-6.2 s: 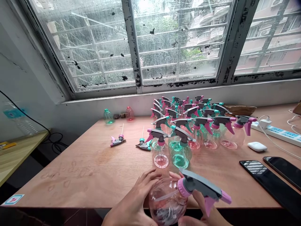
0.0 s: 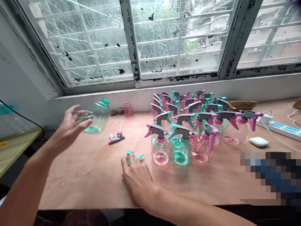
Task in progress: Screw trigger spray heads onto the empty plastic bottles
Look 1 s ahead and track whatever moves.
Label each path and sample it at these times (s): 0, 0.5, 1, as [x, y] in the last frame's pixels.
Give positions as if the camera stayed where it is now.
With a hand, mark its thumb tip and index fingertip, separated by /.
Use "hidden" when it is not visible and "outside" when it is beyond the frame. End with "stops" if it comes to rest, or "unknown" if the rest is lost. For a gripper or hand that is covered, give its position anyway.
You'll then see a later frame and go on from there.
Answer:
green plastic bottle: [96, 117] [125, 184] [160, 191]
left hand: [94, 118]/[81, 106] [104, 196]/[117, 158] [145, 194]/[152, 168]

